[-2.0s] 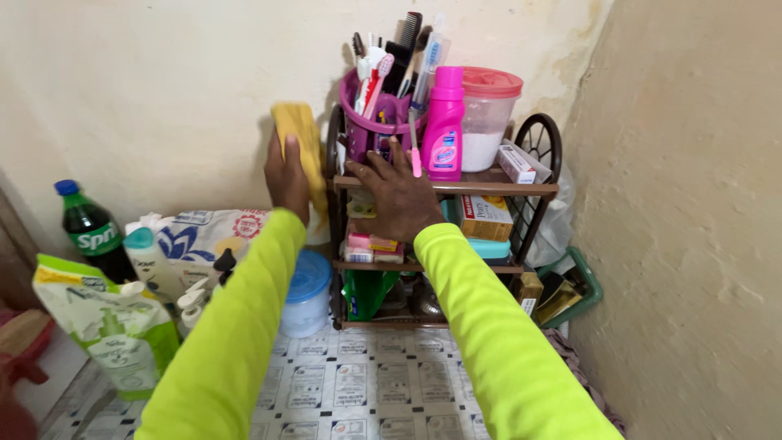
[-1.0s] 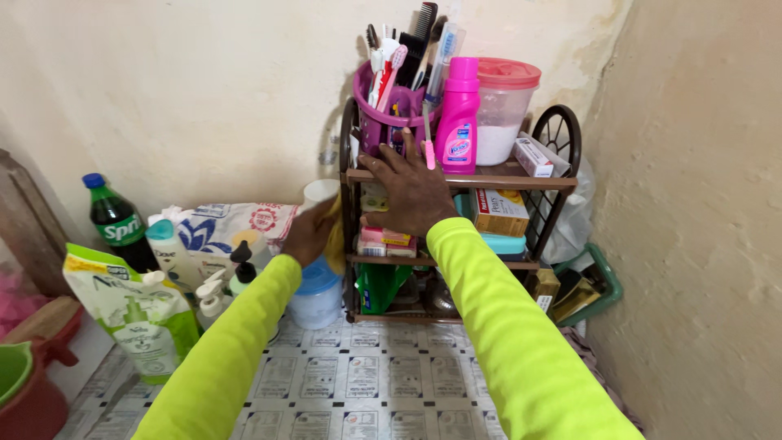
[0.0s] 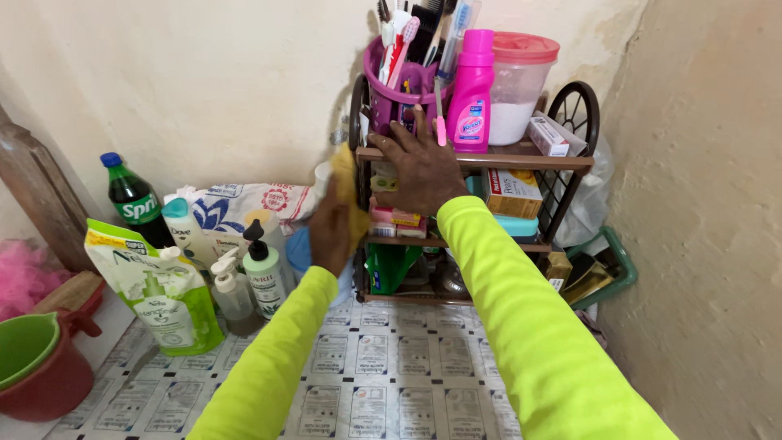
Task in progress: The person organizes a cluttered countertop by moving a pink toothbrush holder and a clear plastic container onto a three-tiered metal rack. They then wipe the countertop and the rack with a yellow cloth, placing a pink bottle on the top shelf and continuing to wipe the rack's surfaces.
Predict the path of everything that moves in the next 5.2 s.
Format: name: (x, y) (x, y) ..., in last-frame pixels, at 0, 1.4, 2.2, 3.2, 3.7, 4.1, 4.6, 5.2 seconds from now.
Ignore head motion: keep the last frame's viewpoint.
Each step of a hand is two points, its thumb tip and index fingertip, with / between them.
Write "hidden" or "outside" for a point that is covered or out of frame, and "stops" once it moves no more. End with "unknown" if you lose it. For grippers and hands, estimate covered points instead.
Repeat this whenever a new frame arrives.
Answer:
yellow cloth: (348, 196) (348, 184) (431, 191) (466, 169) (595, 143) (616, 88) (583, 143) (583, 198)
left hand: (346, 210)/(342, 179) (339, 216)/(335, 182) (352, 129)/(342, 101) (366, 131)/(340, 114) (363, 129)/(337, 108) stops
right hand: (376, 207)/(373, 135) (370, 225)/(361, 162) (457, 227)/(431, 194) (464, 208)/(480, 156) (592, 163)/(613, 127) (643, 72)/(649, 42) (594, 98)/(586, 109) (587, 156)/(580, 150)

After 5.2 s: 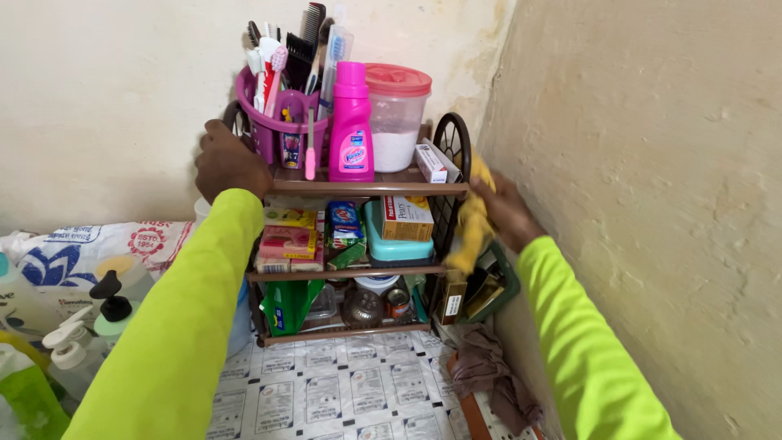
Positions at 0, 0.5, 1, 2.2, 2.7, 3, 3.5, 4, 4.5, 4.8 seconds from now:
yellow cloth: (473, 218) (443, 260) (450, 272) (361, 209) (344, 199) (359, 187) (415, 190) (455, 201) (415, 262) (355, 275)
left hand: (252, 153)/(220, 135) (255, 158)/(221, 137) (252, 156)/(221, 135) (246, 158)/(213, 135) (247, 160)/(203, 137) (258, 149)/(213, 112) stops
right hand: (472, 179)/(467, 173) (451, 226)/(473, 205) (449, 246)/(468, 220) (384, 240)/(368, 208) (366, 225)/(346, 183) (369, 208)/(369, 168) (432, 209)/(427, 177) (468, 173)/(479, 150) (429, 288)/(424, 256) (377, 294)/(364, 266)

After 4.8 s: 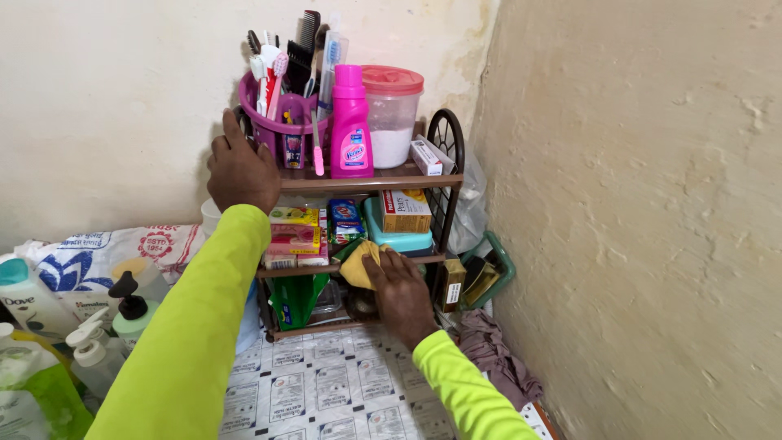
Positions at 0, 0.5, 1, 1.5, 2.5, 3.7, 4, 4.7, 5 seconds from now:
yellow cloth: (360, 264) (364, 264) (406, 257) (306, 284) (449, 264) (379, 318) (322, 327) (250, 214) (262, 265)
left hand: (266, 149)/(224, 110) (266, 149)/(225, 109) (268, 149)/(227, 110) (267, 148)/(226, 109) (265, 148)/(226, 107) (300, 275)/(277, 246) (331, 342)/(326, 316) (254, 212)/(226, 187) (251, 247)/(233, 224)
right hand: (382, 281)/(369, 254) (386, 284)/(372, 252) (424, 273)/(413, 248) (313, 307)/(291, 281) (460, 241)/(469, 215) (386, 312)/(390, 270) (339, 358)/(332, 303) (380, 195)/(375, 168) (381, 198)/(377, 174)

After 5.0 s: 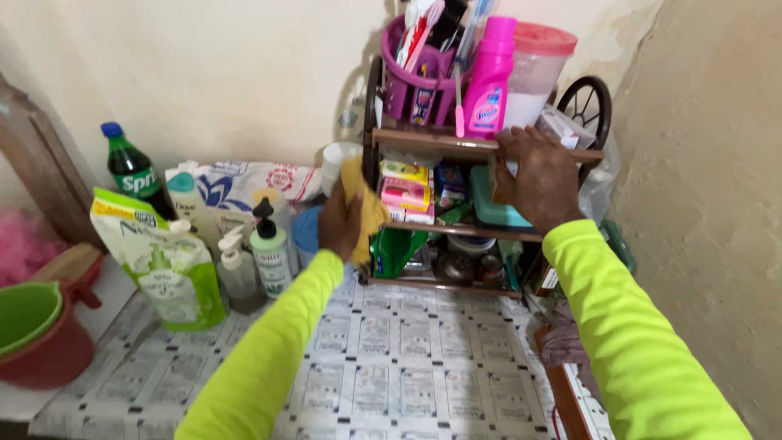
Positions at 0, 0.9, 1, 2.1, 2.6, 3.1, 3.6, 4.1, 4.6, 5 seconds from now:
yellow cloth: (364, 213) (387, 234) (377, 262) (380, 270) (469, 301) (427, 282) (416, 285) (435, 287) (466, 301) (463, 255)
left hand: (358, 194)/(344, 170) (372, 255)/(384, 225) (364, 267)/(362, 240) (367, 278)/(367, 248) (449, 306)/(464, 288) (413, 295)/(425, 277) (404, 308)/(418, 283) (421, 306)/(430, 284) (452, 295)/(460, 267) (440, 234)/(442, 217)
right hand: (500, 163)/(501, 136) (502, 183)/(504, 133) (502, 183)/(503, 132) (498, 185)/(502, 132) (497, 185)/(503, 131) (495, 183)/(503, 129) (493, 182)/(503, 129) (493, 186)/(506, 132) (477, 185)/(499, 125) (490, 203)/(497, 138)

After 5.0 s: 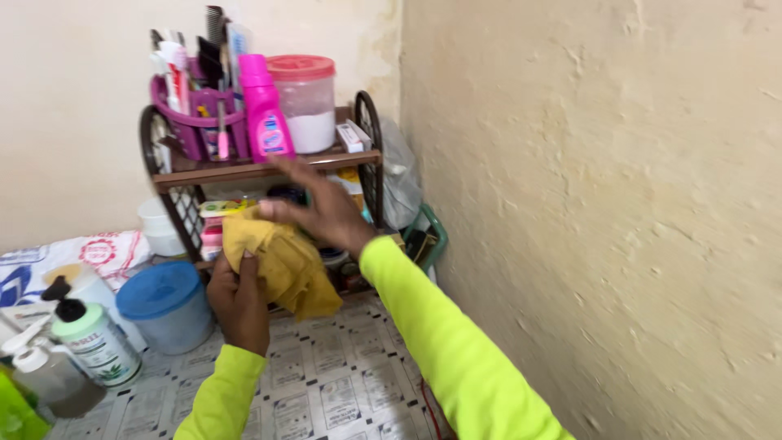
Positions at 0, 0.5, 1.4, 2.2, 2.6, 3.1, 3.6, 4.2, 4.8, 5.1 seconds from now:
yellow cloth: (281, 264) (317, 213) (349, 97) (387, 211) (399, 125) (363, 121) (316, 155) (288, 237) (348, 242) (367, 192)
left hand: (249, 251)/(253, 235) (255, 245)/(254, 225) (235, 181)/(213, 162) (235, 173)/(216, 162) (237, 174)/(216, 159) (235, 179)/(217, 162) (237, 178)/(218, 162) (243, 176)/(220, 160) (234, 177)/(217, 157) (237, 176)/(220, 158)
right hand: (267, 211)/(273, 155) (325, 222)/(318, 194) (353, 103)/(358, 85) (385, 199)/(391, 200) (393, 119)/(404, 110) (360, 123)/(376, 111) (325, 173)/(312, 147) (305, 244)/(285, 228) (363, 247)/(349, 236) (381, 212)/(367, 186)

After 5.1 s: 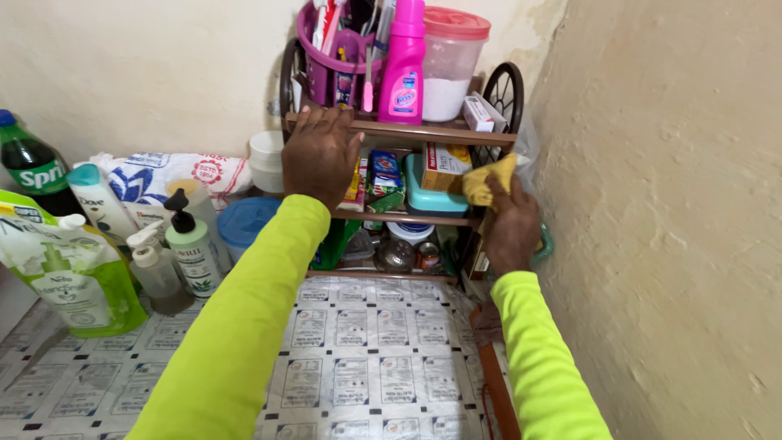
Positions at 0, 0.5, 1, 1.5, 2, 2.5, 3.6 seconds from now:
yellow cloth: (487, 182) (388, 224) (383, 226) (361, 230) (344, 229) (406, 218) (231, 141)
left hand: (362, 135)/(349, 111) (366, 133)/(353, 107) (305, 190)/(257, 144) (286, 185)/(275, 182) (287, 195)/(273, 186) (291, 199)/(278, 193) (224, 130)/(220, 116)
right hand: (496, 208)/(491, 176) (401, 240)/(390, 214) (397, 240)/(386, 221) (370, 242)/(363, 229) (353, 236)/(350, 227) (409, 236)/(411, 215) (340, 181)/(316, 128)

